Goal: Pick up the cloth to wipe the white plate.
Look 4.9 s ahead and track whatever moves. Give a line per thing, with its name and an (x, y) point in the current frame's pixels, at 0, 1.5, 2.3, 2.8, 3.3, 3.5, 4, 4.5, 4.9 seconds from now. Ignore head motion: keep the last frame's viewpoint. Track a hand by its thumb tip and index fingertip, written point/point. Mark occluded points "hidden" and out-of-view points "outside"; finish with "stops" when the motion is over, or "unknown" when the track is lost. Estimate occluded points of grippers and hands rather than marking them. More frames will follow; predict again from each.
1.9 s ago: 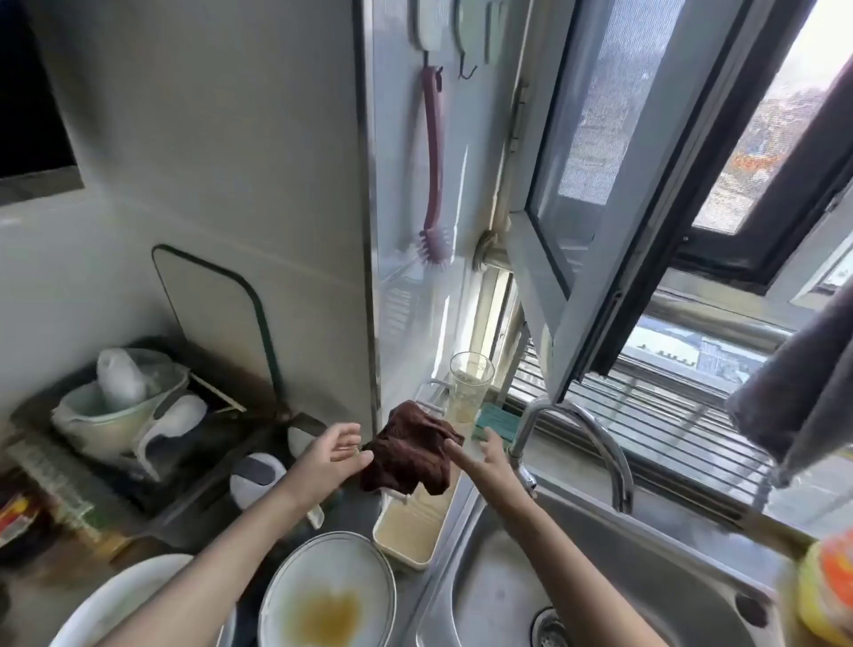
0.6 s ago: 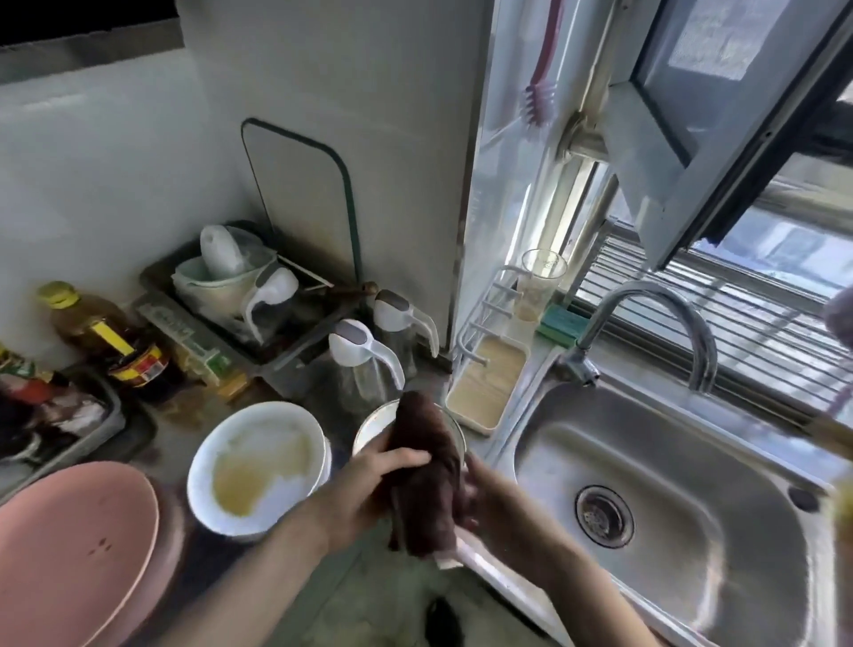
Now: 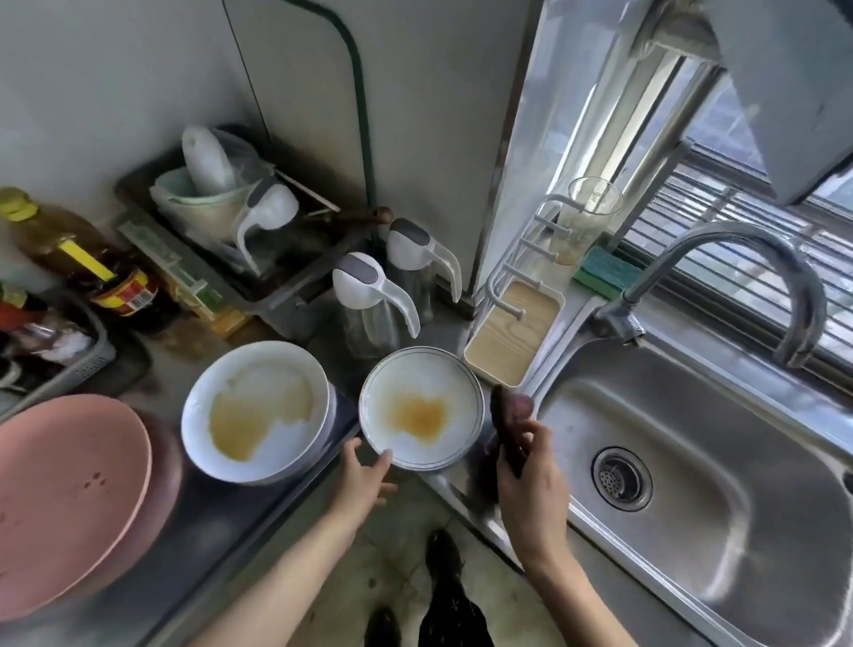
dark brown cloth: (510, 424) (456, 420) (431, 436) (422, 433) (447, 384) (431, 446) (452, 405) (477, 431) (463, 457)
white plate with lined rim: (421, 408) (414, 412) (382, 414) (395, 405) (393, 403) (390, 396) (394, 402) (430, 419) (419, 452)
left hand: (394, 452)/(367, 436) (356, 402)/(359, 372) (348, 426)/(325, 385) (334, 398)/(340, 377) (336, 387)/(339, 360) (329, 392)/(332, 363) (336, 389)/(335, 355) (349, 382)/(351, 379) (363, 400)/(374, 401)
right hand: (500, 448)/(516, 429) (443, 479)/(414, 439) (410, 501)/(382, 452) (353, 494)/(330, 440) (405, 382)/(421, 338) (457, 404)/(441, 381) (454, 360)/(449, 357) (479, 399)/(474, 396) (466, 424)/(461, 425)

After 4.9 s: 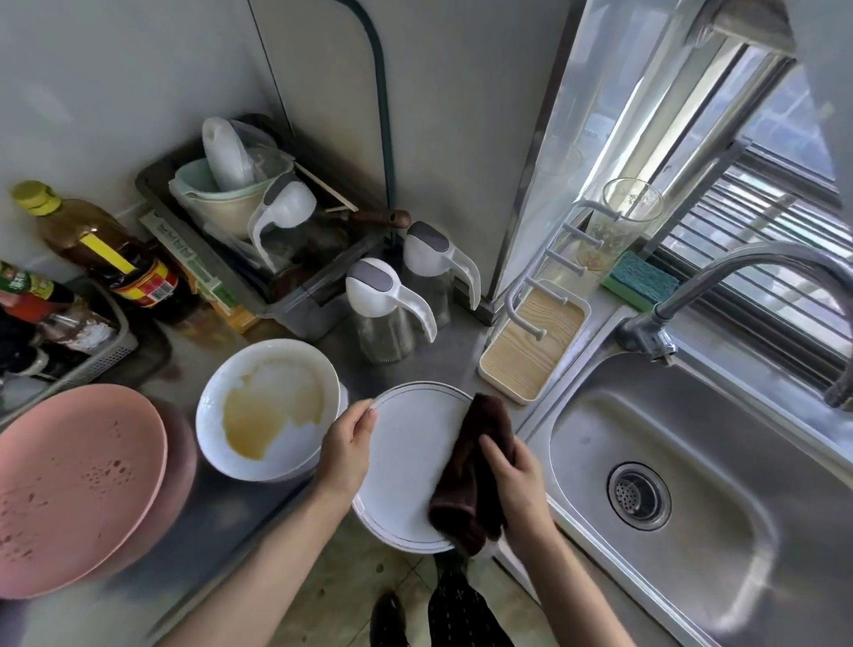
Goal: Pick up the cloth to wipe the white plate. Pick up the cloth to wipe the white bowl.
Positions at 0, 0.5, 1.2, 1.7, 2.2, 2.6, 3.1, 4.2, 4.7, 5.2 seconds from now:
dark brown cloth: (472, 475) (451, 510) (479, 495) (421, 468) (313, 502) (267, 428) (264, 378) (293, 385) (308, 373) (293, 383)
white plate with lined rim: (426, 466) (429, 433) (440, 424) stops
white bowl: (268, 410) (268, 410) (268, 410) (268, 410) (268, 410) (274, 405) (284, 413) (295, 430) (294, 417) (290, 408)
left hand: (372, 409)/(384, 411) (366, 428)/(372, 420) (380, 426)/(383, 428) (398, 450)/(396, 452) (231, 495)/(224, 495) (224, 456)/(208, 428) (222, 458)/(204, 414) (222, 414)/(218, 393) (216, 425)/(222, 413) (222, 433)/(215, 418)
right hand: (476, 441)/(471, 441) (471, 484)/(459, 492) (493, 469)/(484, 475) (427, 436)/(418, 448) (315, 467)/(319, 467) (244, 465)/(264, 442) (252, 410)/(244, 381) (313, 409)/(283, 386) (304, 395)/(295, 362) (285, 406)/(271, 375)

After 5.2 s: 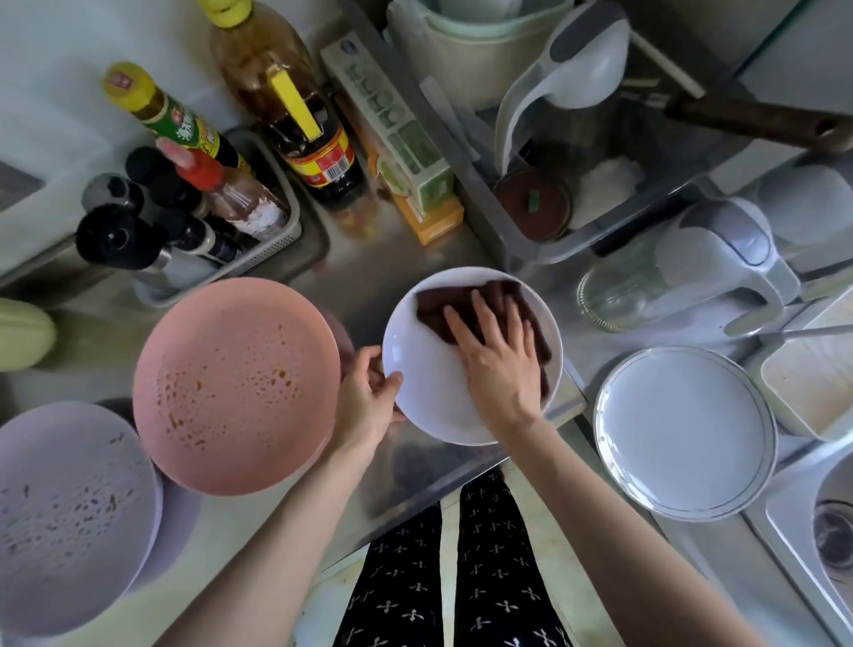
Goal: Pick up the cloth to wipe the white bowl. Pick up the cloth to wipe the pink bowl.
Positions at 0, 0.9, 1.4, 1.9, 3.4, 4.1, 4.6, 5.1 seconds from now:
dark brown cloth: (482, 327) (482, 385) (489, 399) (499, 408) (541, 396) (369, 466) (284, 489) (244, 476)
white bowl: (472, 355) (472, 359) (476, 363) (492, 363) (466, 365) (475, 361) stops
pink bowl: (237, 386) (237, 386) (237, 386) (237, 386) (237, 386) (250, 377) (282, 429) (293, 449)
left hand: (398, 371)/(392, 351) (393, 369)/(390, 352) (401, 363)/(390, 345) (422, 361)/(392, 318) (409, 395)/(380, 365) (234, 474)/(199, 467) (218, 523)/(185, 483) (195, 523)/(139, 490)
right hand: (470, 353)/(456, 311) (481, 422)/(471, 382) (478, 443)/(486, 407) (512, 444)/(500, 412) (535, 395)/(525, 383) (360, 446)/(369, 438) (270, 492)/(268, 458) (257, 537)/(211, 518)

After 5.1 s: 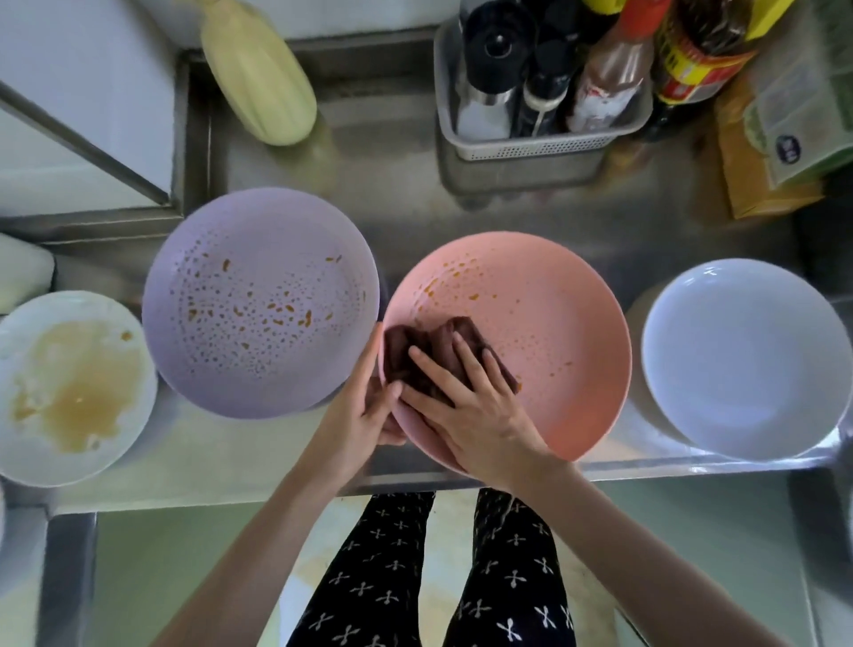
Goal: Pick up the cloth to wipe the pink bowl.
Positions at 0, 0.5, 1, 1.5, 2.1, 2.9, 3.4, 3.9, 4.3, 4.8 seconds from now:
dark brown cloth: (444, 358) (514, 292) (462, 340) (566, 334) (554, 313) (585, 326) (527, 323) (574, 295) (563, 324) (534, 285)
pink bowl: (505, 355) (504, 351) (508, 366) (506, 359) (501, 361) (521, 366) (495, 378) (519, 345) (507, 380) (510, 353)
left hand: (406, 378)/(386, 317) (394, 371)/(393, 308) (387, 380)/(396, 316) (391, 389)/(381, 332) (452, 246)/(466, 219) (423, 287)/(424, 275) (447, 261)/(458, 246) (424, 259)/(425, 241) (465, 256)/(467, 244) (454, 243)/(454, 246)
right hand: (433, 423)/(398, 381) (483, 320)/(480, 282) (432, 375)/(410, 329) (523, 353)/(550, 294) (518, 333)/(505, 288) (557, 333)/(576, 271) (491, 344)/(485, 298) (541, 302)/(562, 245) (541, 351)/(529, 295) (515, 300)/(502, 260)

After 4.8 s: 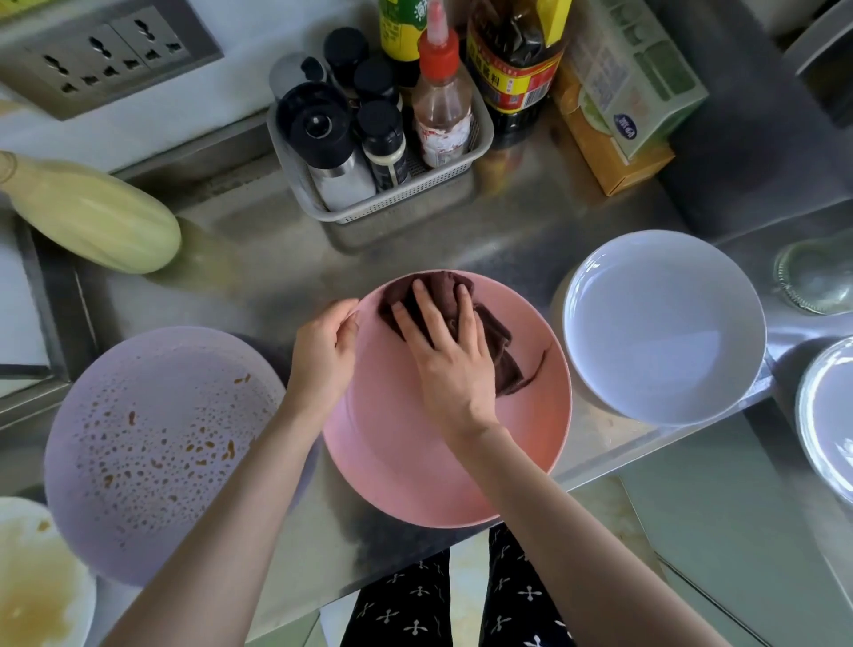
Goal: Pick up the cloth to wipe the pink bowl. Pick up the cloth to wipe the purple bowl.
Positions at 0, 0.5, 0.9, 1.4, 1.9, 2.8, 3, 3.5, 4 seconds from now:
dark brown cloth: (446, 324) (534, 365) (446, 466) (491, 447) (526, 338) (337, 613) outside (253, 621) (207, 526)
pink bowl: (446, 398) (452, 379) (450, 376) (453, 371) (453, 361) (461, 356) stops
purple bowl: (173, 455) (173, 455) (173, 455) (173, 455) (173, 455) (173, 455) (173, 455) (173, 455) (211, 468)
left hand: (356, 311)/(360, 310) (337, 312)/(340, 308) (334, 312)/(338, 312) (344, 303)/(345, 288) (343, 302)/(347, 296) (284, 595)/(297, 560) outside (129, 588)/(122, 584) (114, 563)/(115, 519)
right hand: (432, 346)/(410, 308) (532, 408)/(527, 359) (437, 528)/(428, 481) (508, 510)/(470, 476) (516, 357)/(497, 338) outside/(360, 502) outside (262, 579)/(250, 579) (163, 623)/(176, 554)

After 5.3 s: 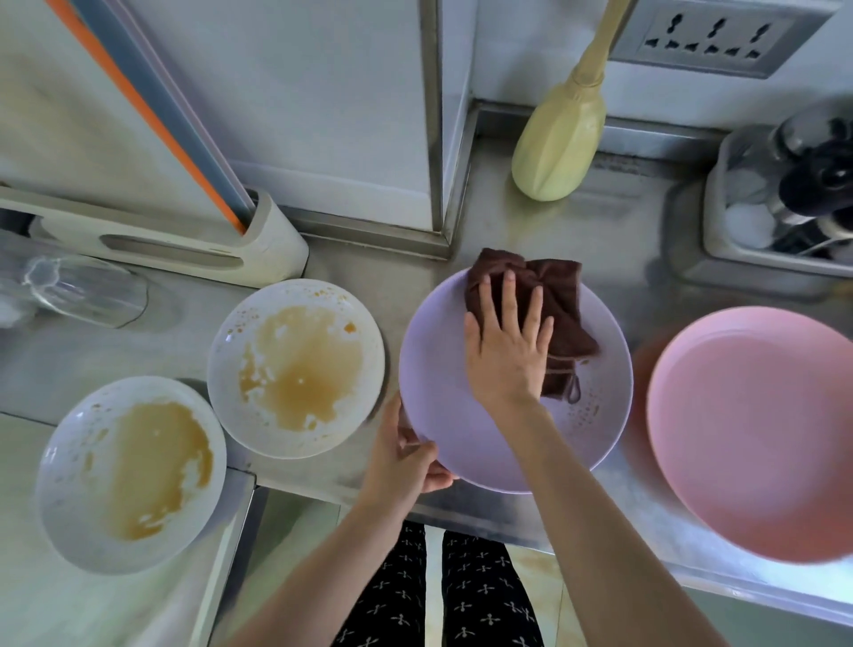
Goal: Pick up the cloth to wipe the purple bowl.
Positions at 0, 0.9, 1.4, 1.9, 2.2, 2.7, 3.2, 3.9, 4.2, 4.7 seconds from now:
dark brown cloth: (530, 315) (572, 358) (508, 383) (588, 410) (564, 394) (548, 346) (545, 425) (535, 433) (572, 394) (662, 355)
purple bowl: (516, 379) (531, 417) (505, 469) (515, 445) (523, 442) (498, 425) (489, 340) (482, 318) (491, 310) (520, 331)
left hand: (442, 441)/(430, 385) (417, 414)/(427, 383) (418, 379)/(441, 360) (414, 399)/(442, 377) (440, 379)/(449, 353) (419, 372)/(417, 328) (371, 283)/(386, 254) (353, 272)/(367, 245) (358, 283)/(386, 267) (430, 247)/(431, 206)
right hand: (471, 314)/(484, 276) (510, 352)/(523, 316) (462, 424)/(453, 392) (530, 395)/(550, 362) (525, 402)/(516, 350) (479, 355)/(494, 303) (495, 467)/(515, 421) (582, 440)/(610, 388) (552, 394)/(594, 381) (648, 356)/(679, 342)

